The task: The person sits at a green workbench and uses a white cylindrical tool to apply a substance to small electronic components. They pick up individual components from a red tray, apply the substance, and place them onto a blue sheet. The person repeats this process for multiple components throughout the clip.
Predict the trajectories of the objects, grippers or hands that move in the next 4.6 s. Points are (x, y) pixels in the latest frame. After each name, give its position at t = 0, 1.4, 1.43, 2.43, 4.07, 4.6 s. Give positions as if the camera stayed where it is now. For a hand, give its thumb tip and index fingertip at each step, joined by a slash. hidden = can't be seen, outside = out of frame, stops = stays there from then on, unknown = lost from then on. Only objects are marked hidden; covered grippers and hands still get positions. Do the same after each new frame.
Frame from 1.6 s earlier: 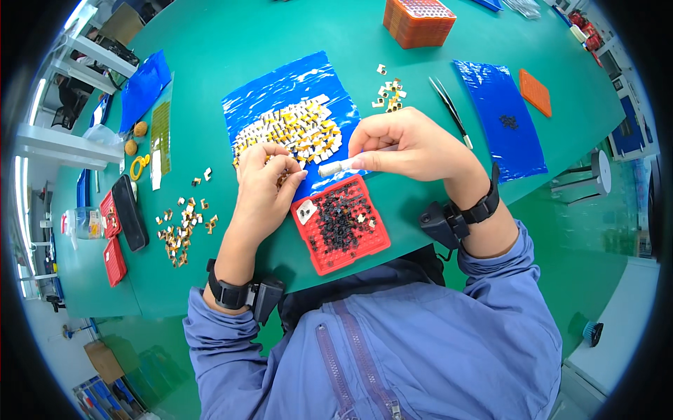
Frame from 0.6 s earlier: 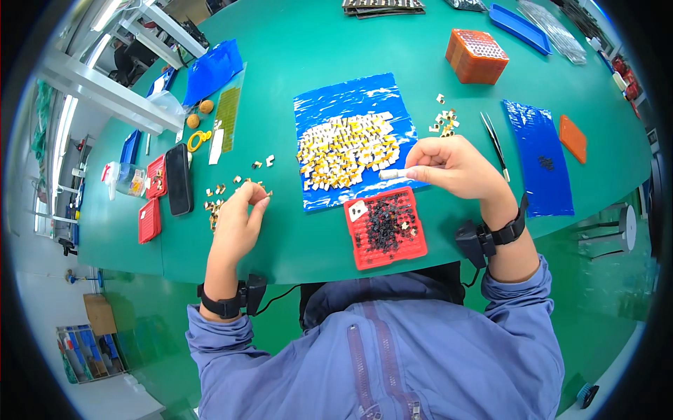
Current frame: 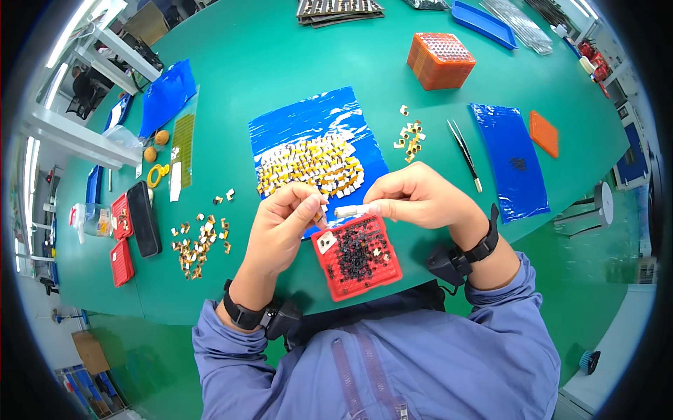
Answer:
white cylindrical tool: (359, 210) (361, 216) (360, 218) (365, 219) (373, 191) (372, 189)
small gold and white component: (322, 203) (336, 220) (336, 220) (339, 225) (361, 258) (324, 203)
left hand: (314, 200)/(322, 205) (329, 217)/(327, 219) (328, 217)/(327, 220) (330, 222)/(330, 223) (350, 266)/(353, 262) (320, 208)/(315, 203)
right hand: (372, 212)/(369, 210) (372, 222)/(376, 217) (373, 225)/(377, 220) (374, 226)/(376, 218) (382, 200)/(388, 192) (382, 198)/(388, 190)

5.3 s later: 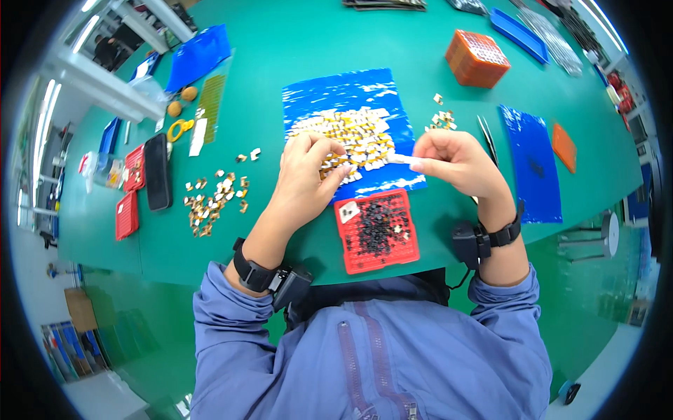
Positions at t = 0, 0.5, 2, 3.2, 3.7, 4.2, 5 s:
white cylindrical tool: (408, 160) hidden (394, 189) (397, 204) (400, 206) (410, 204) (406, 174)
small gold and white component: hidden (244, 196) (369, 188) (373, 207) (377, 211) (384, 211) (388, 241)
left hand: (341, 169)/(337, 155) (244, 205)/(238, 202) (359, 186)/(369, 181) (367, 204)/(362, 200) (371, 210)/(364, 205) (375, 217)/(372, 213) (379, 248)/(376, 240)

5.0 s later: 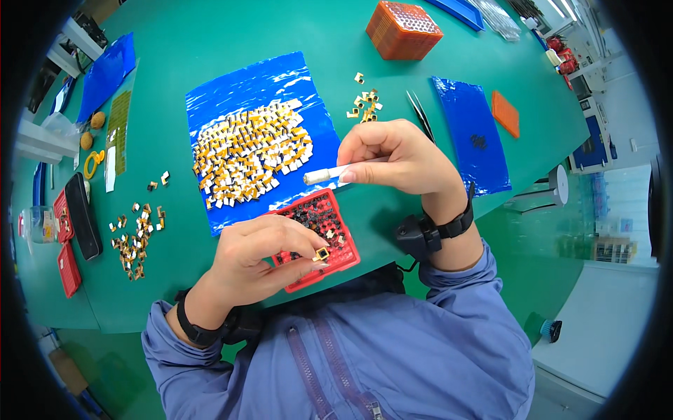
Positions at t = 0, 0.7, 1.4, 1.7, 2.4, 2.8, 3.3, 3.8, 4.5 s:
white cylindrical tool: (330, 173) (328, 172) (326, 165) (331, 159) (334, 164) (334, 159) (332, 153) (330, 159) (329, 161)
pile of small gold and white components: (135, 240) (135, 240) (135, 240) (135, 240) (139, 237) (145, 230) (157, 234) (161, 232) (163, 218)
small gold and white component: (322, 254) (317, 251) (281, 171) hidden hidden hidden hidden hidden hidden
left hand: (314, 263)/(309, 257) (310, 251)/(303, 245) (275, 176)/(268, 172) (276, 173)/(271, 156) (164, 263)/(116, 229) (168, 245)/(127, 205) (165, 234)/(148, 198) (179, 267)/(162, 255) (176, 252)/(169, 247)
right hand: (342, 179)/(344, 169) (343, 179)/(344, 168) (338, 169)/(345, 163) (341, 164)/(348, 160) (344, 166)/(346, 163) (343, 162)/(346, 158) (340, 156)/(345, 154) (338, 162)/(345, 159) (340, 164)/(346, 160)

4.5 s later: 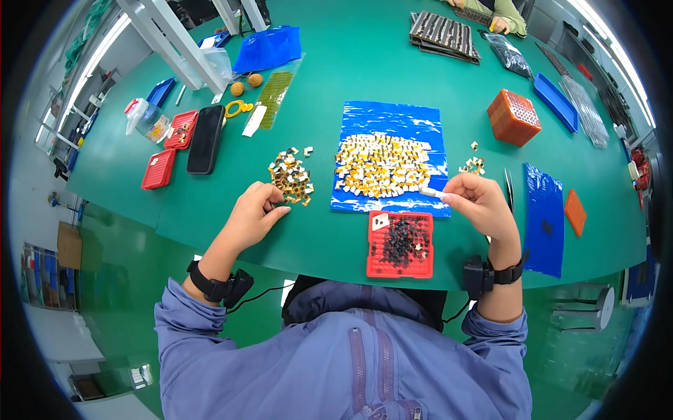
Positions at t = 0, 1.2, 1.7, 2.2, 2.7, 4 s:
white cylindrical tool: (439, 194) (435, 202) (431, 211) (432, 209) (431, 214) (442, 214)
small gold and white component: (283, 204) (408, 189) (411, 208) (412, 205) (414, 210) (412, 251)
left hand: (283, 208)/(279, 201) (403, 187)/(402, 184) (406, 204)/(405, 200) (409, 199)/(405, 198) (409, 204)/(405, 203) (400, 256)/(408, 248)
right hand: (445, 199)/(449, 198) (442, 207)/(441, 210) (440, 215)/(439, 213) (439, 214)/(439, 215) (442, 215)/(441, 217) (447, 228)/(454, 218)

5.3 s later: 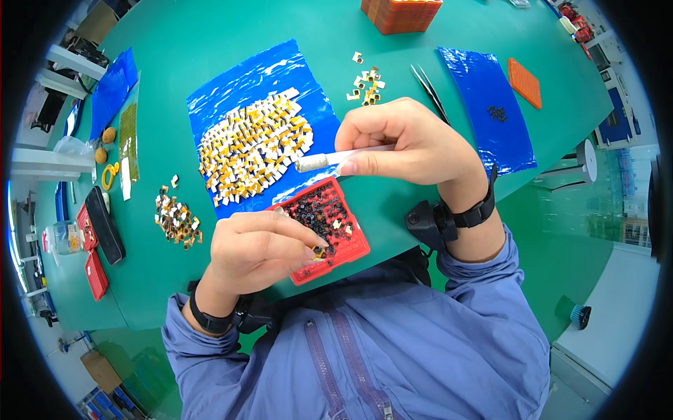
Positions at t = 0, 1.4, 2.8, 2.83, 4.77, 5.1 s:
white cylindrical tool: (328, 159) (324, 211) (346, 109) (345, 108) (330, 120) (330, 121)
small gold and white component: (319, 251) (327, 236) (315, 211) (315, 214) (286, 165) (289, 162)
left hand: (307, 258)/(309, 254) (317, 247)/(318, 242) (303, 221)/(305, 215) (303, 225)/(305, 219) (284, 174)/(277, 170) (287, 166)/(279, 163)
right hand: (342, 171)/(348, 162) (336, 229)/(328, 217) (343, 127)/(351, 134) (342, 127)/(349, 133) (334, 139)/(341, 138) (334, 139)/(342, 139)

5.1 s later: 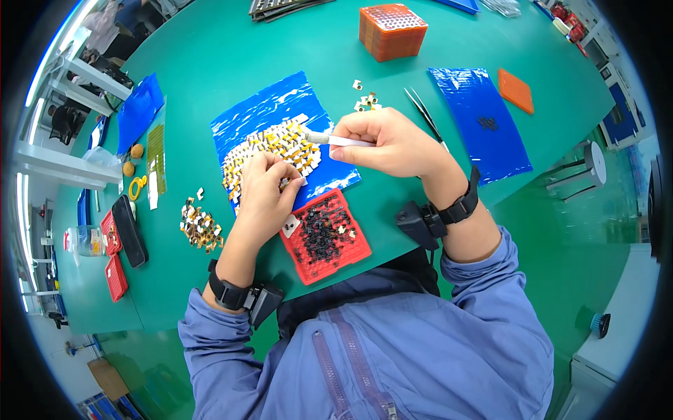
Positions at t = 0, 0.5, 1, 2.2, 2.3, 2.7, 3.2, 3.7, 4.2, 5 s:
white cylindrical tool: (332, 140) (340, 138) hidden (325, 198) (325, 197) (323, 198) (333, 208) (335, 207) (338, 212) (336, 187)
small gold and white component: hidden hidden (202, 187) (301, 205) (300, 206) (300, 211) (312, 221) (314, 221) (319, 228) (326, 237)
left hand: (300, 181)/(293, 179) (220, 180)/(212, 172) (203, 191)/(196, 187) (290, 206)/(285, 201) (290, 208)/(286, 203) (293, 211)/(288, 206) (301, 221)/(298, 216) (305, 223)/(302, 218) (311, 228)/(308, 226) (318, 246)/(319, 240)

